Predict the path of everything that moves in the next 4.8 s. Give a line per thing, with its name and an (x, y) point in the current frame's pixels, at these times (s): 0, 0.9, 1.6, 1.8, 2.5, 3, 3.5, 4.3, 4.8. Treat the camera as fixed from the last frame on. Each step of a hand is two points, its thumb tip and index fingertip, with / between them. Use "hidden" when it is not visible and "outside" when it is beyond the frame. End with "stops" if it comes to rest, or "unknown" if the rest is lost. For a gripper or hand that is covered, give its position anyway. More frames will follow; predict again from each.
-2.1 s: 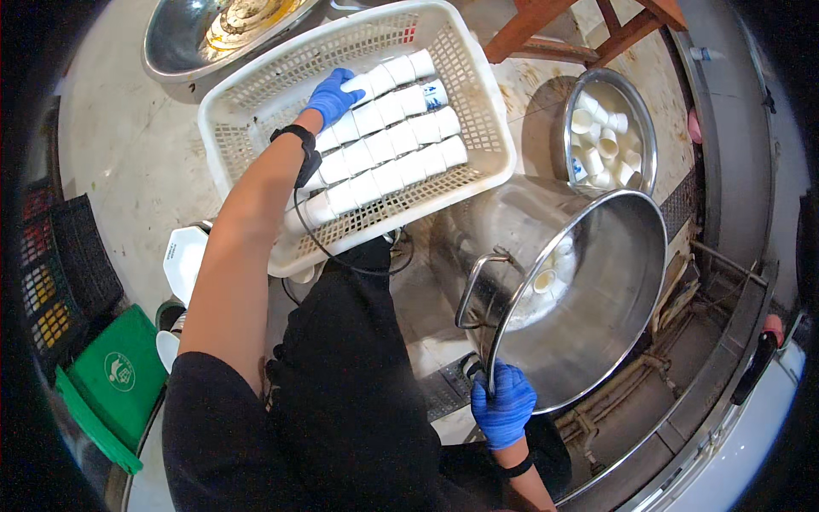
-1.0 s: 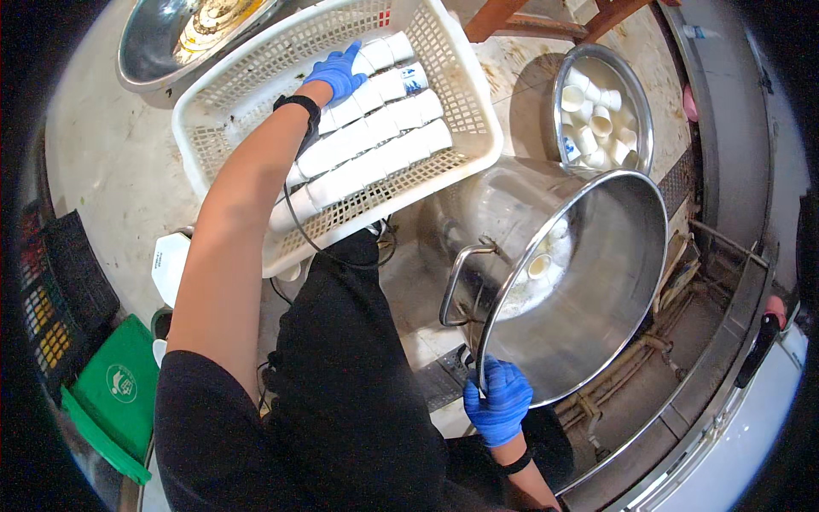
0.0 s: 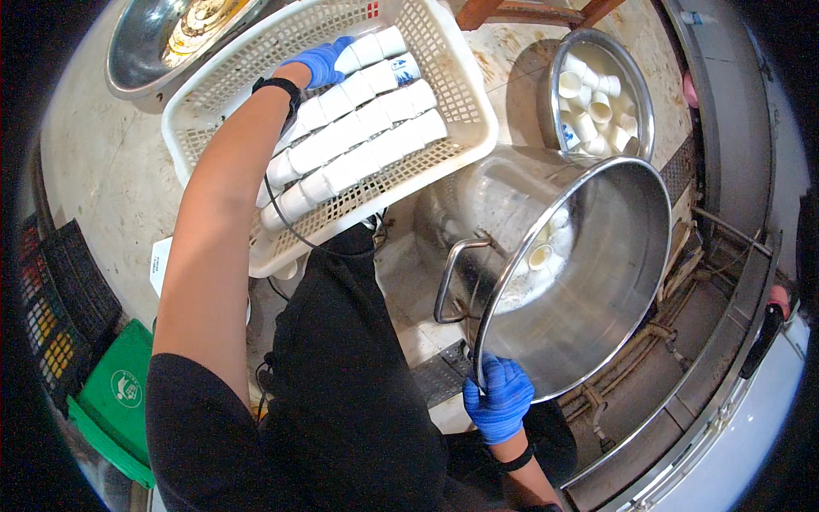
small white cup: (343, 59) (345, 61) (338, 96) stops
left hand: (338, 75)/(347, 39) (349, 68)/(340, 41) (589, 43)/(632, 10) (746, 320)/(765, 278) (577, 440)/(565, 418) (560, 430)/(544, 405) (543, 230)/(538, 196) (496, 192)/(508, 181) (491, 227)/(500, 200)
right hand: (466, 379)/(481, 359) (468, 379)/(483, 359) (539, 357)/(548, 332) (684, 369)/(682, 349) (698, 350)/(702, 341) (674, 308)/(673, 295) (665, 331)/(664, 315) (647, 362)/(645, 346) (649, 366)/(646, 346)

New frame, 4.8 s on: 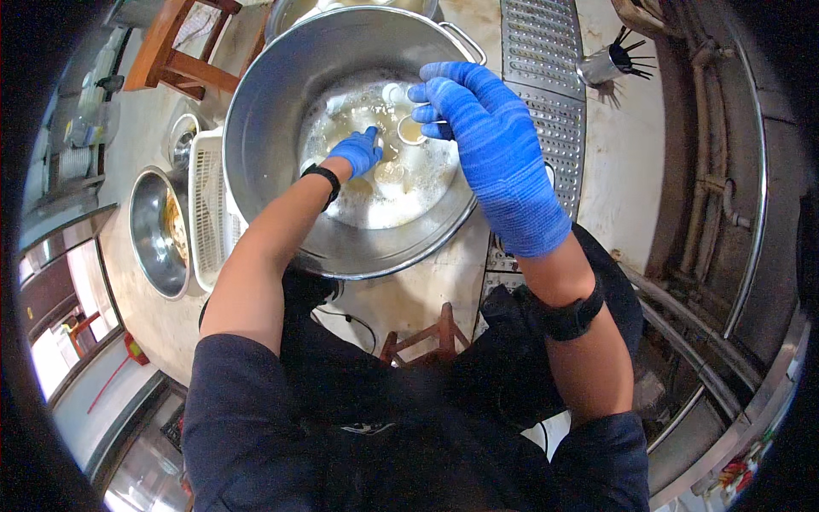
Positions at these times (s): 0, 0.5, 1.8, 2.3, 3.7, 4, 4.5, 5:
small white cup: hidden hidden (340, 135) (288, 144) (297, 128) (335, 150) (309, 157) (281, 181)
left hand: (377, 153)/(370, 131) (382, 162)/(372, 151) (362, 140)/(334, 94) (275, 106)/(297, 106) (285, 90)/(320, 90) (331, 107)/(355, 108) (290, 104)/(310, 106) (287, 120)/(327, 136)
right hand: (435, 83)/(421, 75) (432, 94)/(416, 90) (377, 84)/(352, 91) (333, 93)/(311, 103) (312, 141)/(346, 65) (368, 89)/(368, 86) (310, 132)/(330, 108) (312, 160)/(321, 86)

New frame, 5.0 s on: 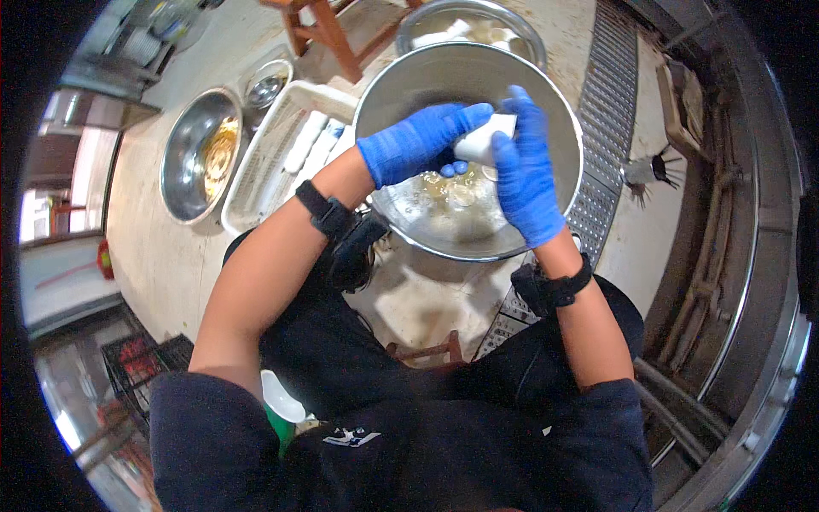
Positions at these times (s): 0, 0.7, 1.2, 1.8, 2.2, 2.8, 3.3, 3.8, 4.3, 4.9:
small white cup: (485, 138) (247, 137) (282, 176) (288, 172) (287, 173) (284, 179) stops
left hand: (480, 104)/(486, 133) (262, 146)/(250, 128) (290, 183)/(279, 171) (300, 175)/(286, 172) (297, 178)/(286, 165) (305, 164)/(290, 159) (314, 142)/(297, 133) (322, 134)/(304, 127) (324, 129)/(308, 118) (325, 129)/(311, 119)
right hand: (487, 142)/(510, 98) (412, 256)/(408, 206) (436, 257)/(429, 229) (449, 264)/(434, 231) (445, 260)/(429, 232) (447, 265)/(432, 235) (451, 272)/(435, 240) (453, 272)/(439, 242) (445, 269)/(434, 244) (443, 272)/(434, 243)

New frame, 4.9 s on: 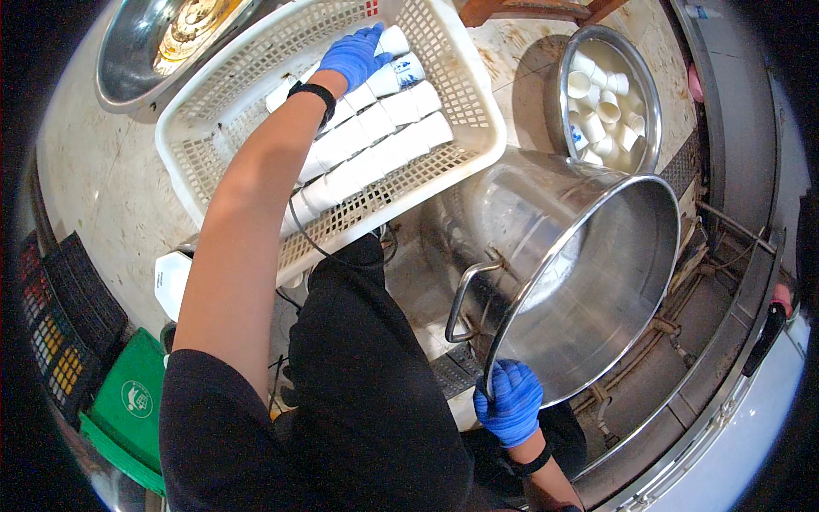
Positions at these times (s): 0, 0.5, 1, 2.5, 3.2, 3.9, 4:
small white cup: (280, 97) (298, 98) (299, 90) hidden (297, 94) hidden hidden
left hand: (387, 54)/(376, 26) (321, 51)/(311, 43) (315, 89)/(304, 62) (343, 71)/(332, 42) (331, 45)/(323, 40) (568, 60)/(568, 31) (657, 172)/(656, 136)
right hand: (476, 390)/(486, 364) (476, 390)/(487, 364) (477, 390)/(487, 363) (481, 387)/(488, 368) (482, 386)/(490, 366) (477, 386)/(503, 351) (524, 372)/(552, 336)

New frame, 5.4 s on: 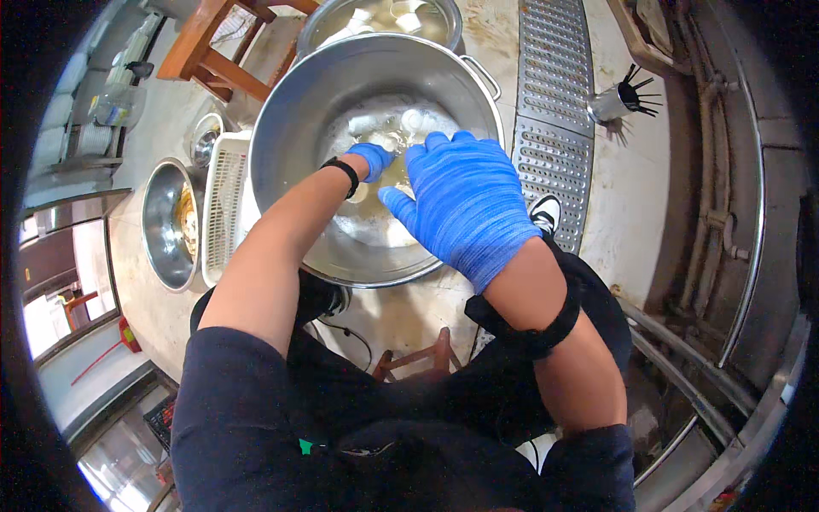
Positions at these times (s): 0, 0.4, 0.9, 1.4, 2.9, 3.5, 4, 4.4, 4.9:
small white cup: hidden (360, 133) (354, 182) (361, 175) (336, 228) (327, 182) (125, 209) (225, 237) (253, 234)
left hand: (373, 168)/(382, 159) (364, 160)/(381, 153) (379, 201)/(394, 172) (372, 141)/(381, 151) (346, 140)/(388, 149) (342, 154)/(375, 135) (148, 159)/(156, 149) (238, 236)/(221, 219) (261, 236)/(249, 221)
right hand: (387, 192)/(417, 166) (396, 200)/(418, 167) (410, 128)/(368, 143) (389, 154)/(394, 141) (341, 238)/(336, 182) (374, 195)/(398, 123) (353, 284)/(335, 233) (362, 293)/(341, 255) (366, 296)/(350, 262)

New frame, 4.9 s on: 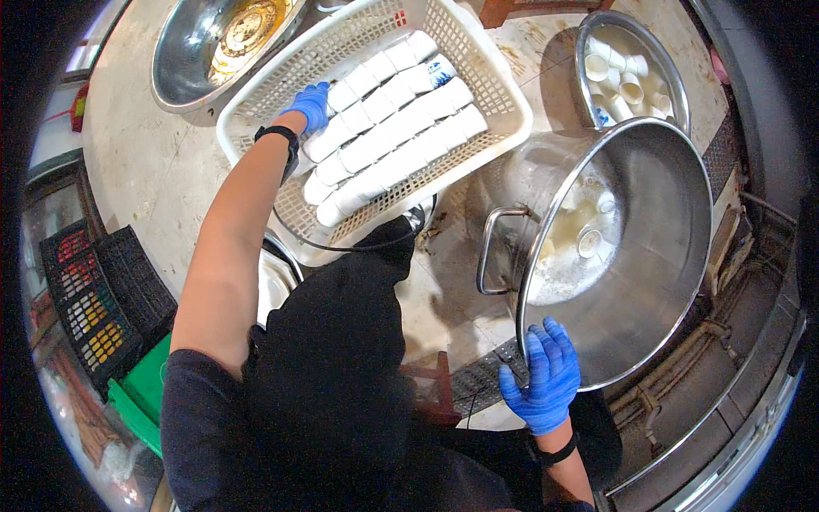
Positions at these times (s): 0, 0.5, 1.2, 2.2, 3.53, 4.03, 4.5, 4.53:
small white cup: (320, 110) (325, 109) hidden hidden (367, 154) stops
small white cup: hidden hidden hidden (551, 220) (670, 293) (658, 299) (648, 305) (646, 302)
left hand: (324, 118)/(322, 87) (338, 107)/(329, 80) (644, 169)/(639, 152) (556, 226)/(552, 217) (666, 325)/(662, 294) (689, 274)/(659, 283) (664, 311)/(655, 279) (671, 299)/(656, 271)
right hand: (504, 367)/(528, 337) (503, 367)/(527, 339) (567, 348)/(590, 322) (707, 346)/(710, 327) (688, 284)/(669, 258) (658, 306)/(667, 282) (662, 300)/(649, 292) (656, 303)/(646, 284)

